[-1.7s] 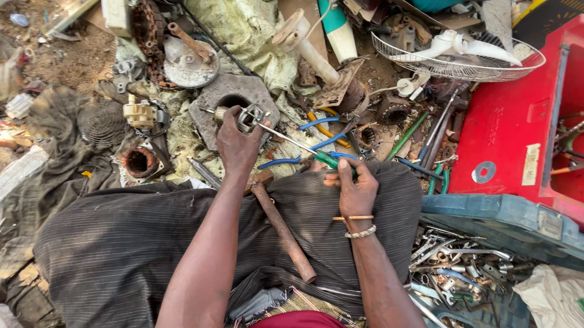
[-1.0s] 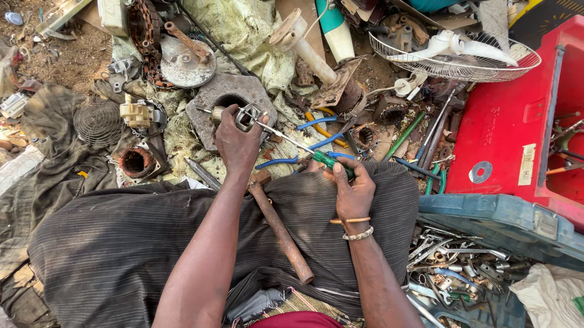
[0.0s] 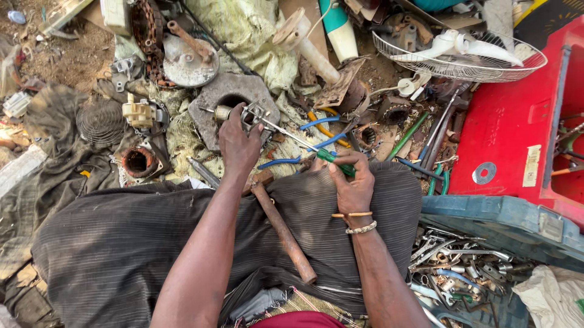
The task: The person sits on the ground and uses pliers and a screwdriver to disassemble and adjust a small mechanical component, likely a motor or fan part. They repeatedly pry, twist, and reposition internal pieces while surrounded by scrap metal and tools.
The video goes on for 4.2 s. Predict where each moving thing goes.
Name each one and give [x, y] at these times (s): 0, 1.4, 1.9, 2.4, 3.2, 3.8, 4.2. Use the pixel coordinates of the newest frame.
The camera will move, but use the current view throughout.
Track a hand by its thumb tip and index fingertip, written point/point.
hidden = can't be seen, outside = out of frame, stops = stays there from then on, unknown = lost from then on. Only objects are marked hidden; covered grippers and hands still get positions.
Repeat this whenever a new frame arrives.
left hand: [259, 129]/[240, 106] [259, 128]/[242, 106] [274, 122]/[239, 106] stops

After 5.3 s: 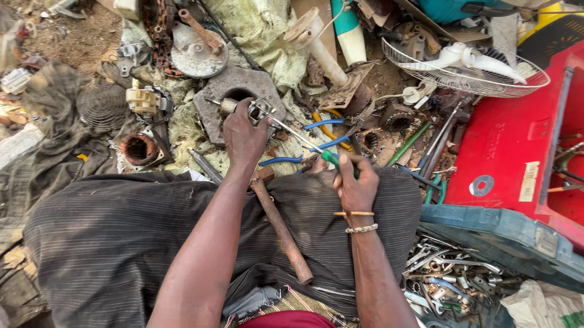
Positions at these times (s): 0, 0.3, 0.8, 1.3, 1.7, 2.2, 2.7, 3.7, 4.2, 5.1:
green-handled screwdriver: [313, 146] [315, 146] [313, 149] [313, 149] [314, 146] [314, 149] [342, 142] [341, 155] stops
small motor rotor with metal bracket: [248, 108] [247, 108] [248, 107] [248, 108] [248, 107] [248, 108] [246, 109] [245, 118] stops
left hand: [269, 120]/[250, 101] [270, 120]/[249, 102] [269, 120]/[249, 101] [270, 121]/[249, 102] [270, 120]/[250, 102] [269, 120]/[250, 102] [266, 120]/[252, 104] [265, 147]/[251, 138] [254, 139]/[248, 152] [256, 137]/[247, 146]
right hand: [343, 157]/[340, 159] [340, 158]/[338, 158] [345, 161]/[339, 161] [337, 162]/[340, 159] [338, 162]/[340, 161] [340, 161]/[340, 160] [360, 161]/[355, 150] [327, 166]/[326, 164] stops

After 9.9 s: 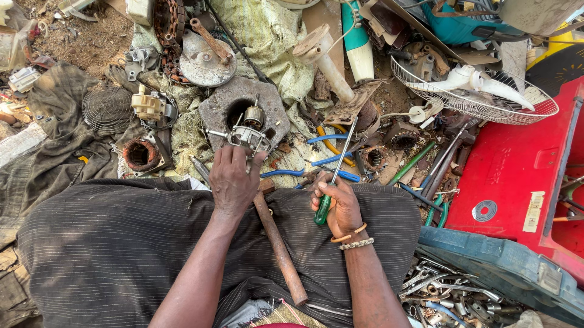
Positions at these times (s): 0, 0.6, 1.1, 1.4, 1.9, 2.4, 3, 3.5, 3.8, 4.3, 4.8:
green-handled screwdriver: [337, 172] [330, 171] [325, 169] [322, 169] [318, 171] [319, 168] [314, 169] [315, 168] [312, 164] [313, 158] [316, 151]
small motor rotor with metal bracket: [251, 130] [250, 125] [250, 125] [250, 125] [259, 123] [275, 120] [268, 126] [265, 120] [265, 119] [265, 119] [262, 115]
left hand: [264, 155]/[247, 158] [229, 152]/[225, 156] outside [99, 187]/[57, 175] [282, 146]/[239, 124] [299, 151]/[274, 99] [271, 133]/[219, 94] [279, 128]/[230, 92] [280, 127]/[239, 89] [278, 127]/[244, 90] [279, 125]/[256, 87]
right hand: [323, 183]/[322, 181] [327, 179]/[324, 176] [314, 177]/[313, 172] [316, 192]/[321, 167] [320, 191]/[322, 169] [321, 184]/[321, 166] [320, 184]/[324, 176] [320, 181]/[322, 172] [319, 176]/[319, 168] [326, 165]/[321, 167] [319, 165]/[325, 149]

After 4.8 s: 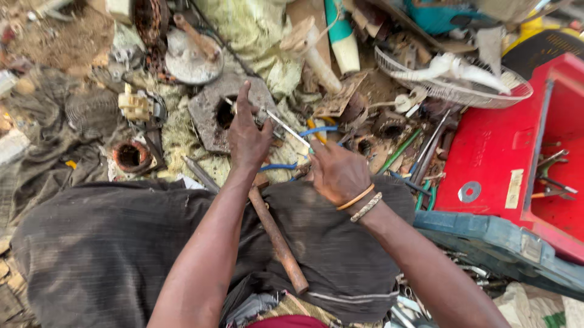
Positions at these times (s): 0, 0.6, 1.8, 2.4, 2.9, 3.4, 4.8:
left hand: [268, 120]/[243, 83] [269, 121]/[248, 87] [277, 127]/[256, 114] [274, 128]/[259, 115] [274, 131]/[257, 117] stops
right hand: [311, 157]/[315, 141] [315, 153]/[315, 136] [315, 155]/[310, 146] [309, 153]/[305, 131] [319, 152]/[318, 141] [337, 141]/[338, 152] [330, 146]/[336, 145]

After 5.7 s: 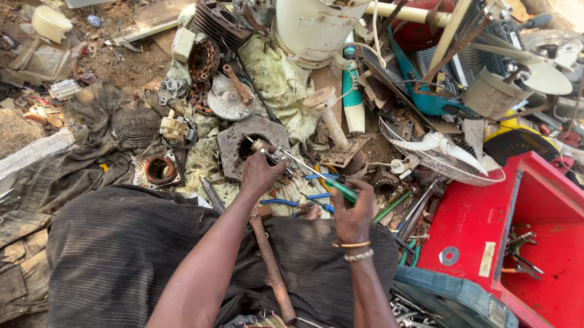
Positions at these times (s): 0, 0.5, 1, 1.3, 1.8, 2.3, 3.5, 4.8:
green-handled screwdriver: [321, 177] [321, 175] [321, 180] [321, 177] [389, 232] hidden hidden [314, 189]
right hand: [339, 186]/[350, 185] [337, 187]/[345, 183] [334, 191]/[344, 191] [337, 186]/[342, 188] [389, 228]/[380, 218] [413, 232]/[416, 227] [407, 200]/[415, 193] [324, 210]/[326, 201]

